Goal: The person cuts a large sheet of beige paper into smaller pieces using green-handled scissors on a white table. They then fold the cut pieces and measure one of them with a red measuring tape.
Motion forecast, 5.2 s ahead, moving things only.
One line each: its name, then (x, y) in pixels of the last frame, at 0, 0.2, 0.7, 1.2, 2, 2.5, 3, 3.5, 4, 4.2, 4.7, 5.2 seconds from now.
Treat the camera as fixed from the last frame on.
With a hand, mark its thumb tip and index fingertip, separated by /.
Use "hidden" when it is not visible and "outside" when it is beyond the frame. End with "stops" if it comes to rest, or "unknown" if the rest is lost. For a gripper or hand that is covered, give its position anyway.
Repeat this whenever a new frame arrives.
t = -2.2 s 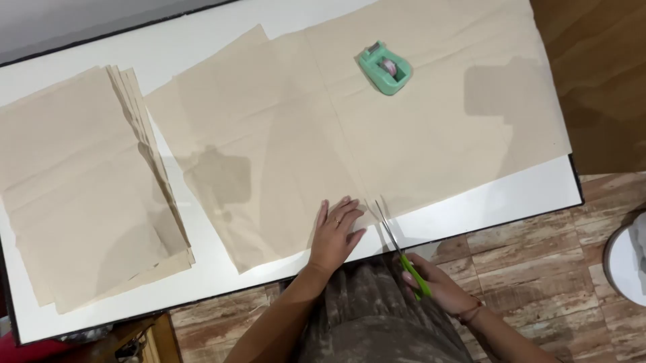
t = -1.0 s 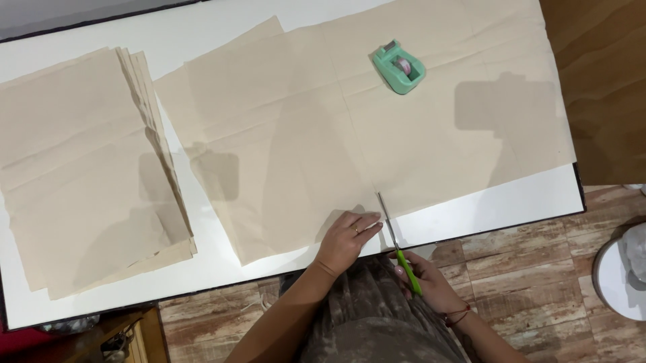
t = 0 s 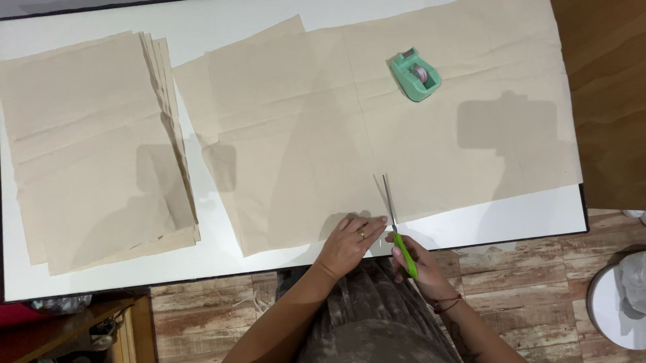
green-handled scissors: (397, 235) (397, 236) (395, 220) (394, 211) (390, 191) (388, 184) (384, 165) (382, 159) (379, 148) (378, 141) stops
left hand: (371, 232)/(386, 224) (371, 231)/(386, 225) (381, 238)/(386, 231) (381, 239)/(389, 231) (377, 240)/(391, 232) (376, 240)/(389, 234) (372, 240)/(390, 233) (374, 242)/(389, 236) (376, 247)/(389, 239) (376, 247)/(389, 240) (376, 248)/(389, 242) (356, 136)/(353, 107)
right hand: (392, 250)/(383, 240) (391, 254)/(383, 241) (390, 227)/(381, 226) (388, 221)/(383, 226) (383, 201)/(381, 206) (382, 197)/(388, 209) (379, 175)/(372, 176) (376, 170)/(371, 176) (374, 158)/(381, 172) (373, 150)/(384, 166) (371, 144)/(382, 160) (372, 148)/(371, 157)

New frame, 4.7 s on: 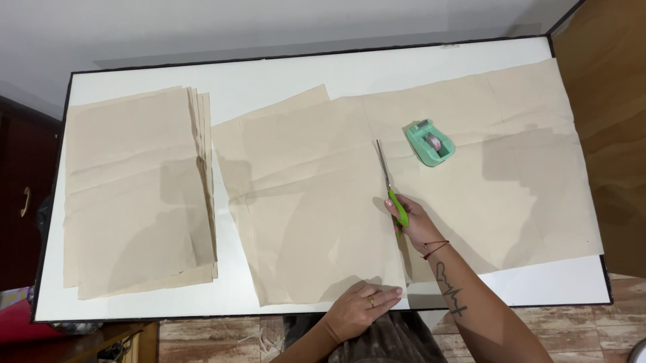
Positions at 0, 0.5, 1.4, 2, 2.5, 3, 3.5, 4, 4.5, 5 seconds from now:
green-handled scissors: (391, 191) (393, 194) (382, 179) (379, 166) (376, 149) (376, 140) (371, 134) (367, 116) (370, 119) (399, 93)
left hand: (385, 303)/(399, 297) (371, 189)/(369, 162) (345, 190)/(326, 166) (348, 192)/(327, 166) (349, 192)/(328, 165) (349, 190)/(327, 165) (349, 192)/(326, 165) (348, 192)/(325, 165) (347, 191)/(326, 166) (344, 190)/(323, 161)
right hand: (385, 200)/(395, 215) (386, 202)/(385, 210) (374, 186)/(374, 193) (372, 170)/(370, 180) (371, 151)/(372, 165) (369, 145)/(370, 159) (365, 141)/(370, 154) (360, 119)/(363, 134) (364, 127)/(365, 136) (386, 108)/(389, 96)

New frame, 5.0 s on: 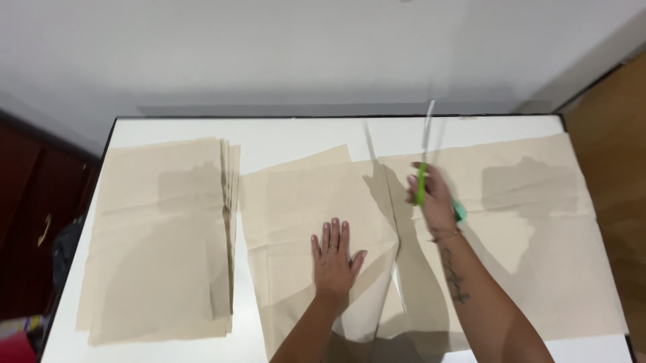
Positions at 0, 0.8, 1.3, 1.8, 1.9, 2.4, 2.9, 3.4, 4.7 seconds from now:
green-handled scissors: (422, 164) (455, 205) (578, 274) (631, 320) (605, 316) (481, 238) (498, 256) outside outside
mint green tape dispenser: (459, 212) (440, 205) (544, 266) (592, 304) (567, 299) (464, 237) (466, 224) stops
large beige paper sheet: (495, 240) (495, 240) (499, 245) (490, 241) (460, 232) (393, 254) stops
cut beige paper piece: (325, 257) (321, 254) (244, 271) stops
left hand: (364, 251)/(345, 222) (369, 325)/(368, 305) (418, 259)/(379, 244) (376, 193)/(367, 181) (337, 194)/(327, 171) (276, 257)/(256, 241) (331, 287)/(331, 262) outside/(407, 324) (396, 355)/(393, 362)
right hand: (409, 177)/(411, 166) (440, 223)/(464, 203) (553, 278)/(568, 267) (601, 321)/(616, 308) (575, 317)/(595, 304) (459, 254)/(493, 233) (470, 269)/(502, 253) outside outside

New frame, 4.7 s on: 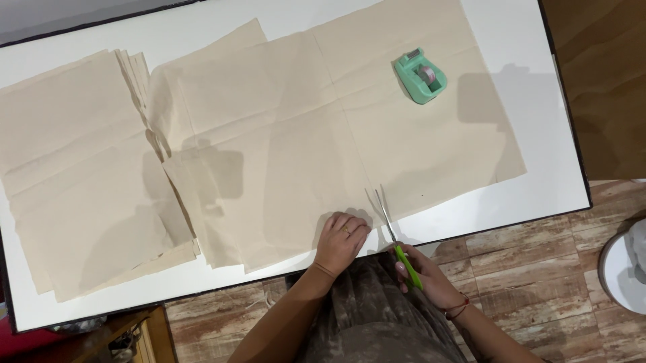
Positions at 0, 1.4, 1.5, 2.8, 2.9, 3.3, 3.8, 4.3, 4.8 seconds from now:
green-handled scissors: (397, 245) (394, 236) (395, 237) (382, 200) (382, 200) (380, 191) (375, 181) (369, 161) (366, 151)
left hand: (367, 226)/(365, 231) (368, 234)/(383, 226) (366, 235)/(383, 226) (372, 239)/(382, 232) stops
right hand: (396, 265)/(387, 251) (391, 252)/(380, 244) (391, 256)/(381, 245) (376, 213)/(374, 215) (376, 214)/(377, 222) (375, 206)/(370, 198) (368, 194)/(377, 205) (364, 171)/(356, 169) (361, 161)/(354, 159)

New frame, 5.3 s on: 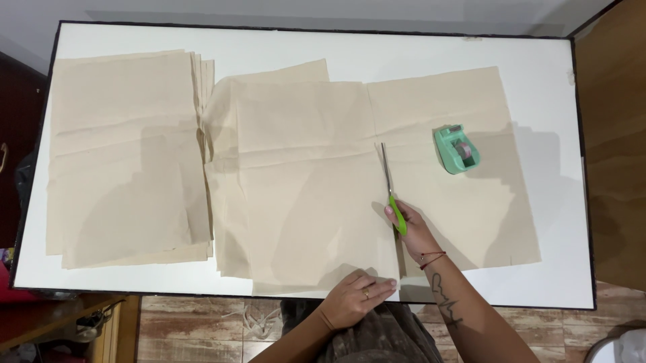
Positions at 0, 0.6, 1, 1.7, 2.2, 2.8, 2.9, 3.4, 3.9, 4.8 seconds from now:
green-handled scissors: (392, 196) (390, 182) (387, 165) (386, 153) (384, 155) (383, 155) (382, 154) (379, 139) (377, 140) (375, 122)
left hand: (380, 292)/(394, 287) (379, 295)/(395, 292) (383, 298)/(394, 294) (386, 299)/(397, 293) (374, 233)/(380, 218) (358, 166)/(342, 140) (358, 166)/(342, 140) (358, 168)/(341, 139) stops
right hand: (385, 207)/(378, 203) (383, 193)/(384, 204) (383, 174)/(390, 186) (380, 161)/(370, 160) (378, 165)/(381, 178) (377, 165)/(374, 172) (377, 165)/(374, 171) (374, 145)/(370, 151) (372, 148)/(369, 152) (368, 129)/(367, 135)

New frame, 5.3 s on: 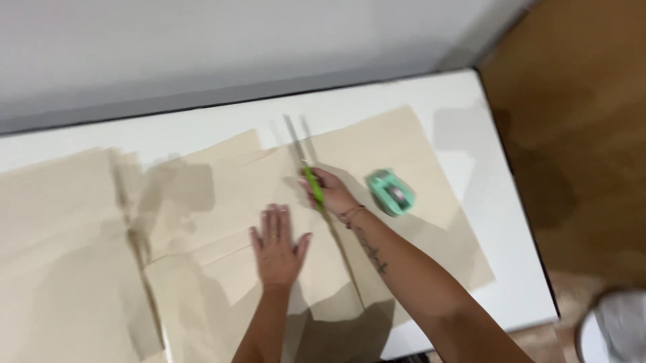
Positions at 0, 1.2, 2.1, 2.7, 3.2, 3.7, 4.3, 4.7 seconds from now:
green-handled scissors: (307, 169) (514, 227) (486, 192) (396, 180) (408, 178) (510, 230) (440, 272) (332, 280)
mint green tape dispenser: (390, 193) (390, 193) (390, 193) (385, 193) (398, 188) (488, 242) (419, 290) (325, 294)
large beige paper sheet: (406, 217) (406, 217) (406, 217) (406, 217) (399, 220) (463, 245) (355, 250) (353, 240)
cut beige paper piece: (262, 262) (262, 262) (262, 262) (262, 262) (262, 262) (262, 262) (262, 262) (254, 285)
left hand: (311, 234)/(284, 206) outside (342, 188)/(347, 177) outside (409, 327)/(421, 306) (429, 282)/(426, 279) (272, 264)/(256, 243) (348, 359)/(355, 362)
right hand: (301, 182)/(300, 172) (510, 251)/(523, 229) (477, 210)/(487, 195) (387, 208)/(406, 177) (399, 202)/(420, 177) (490, 247)/(506, 233) (429, 302)/(436, 262) (341, 309)/(340, 262)

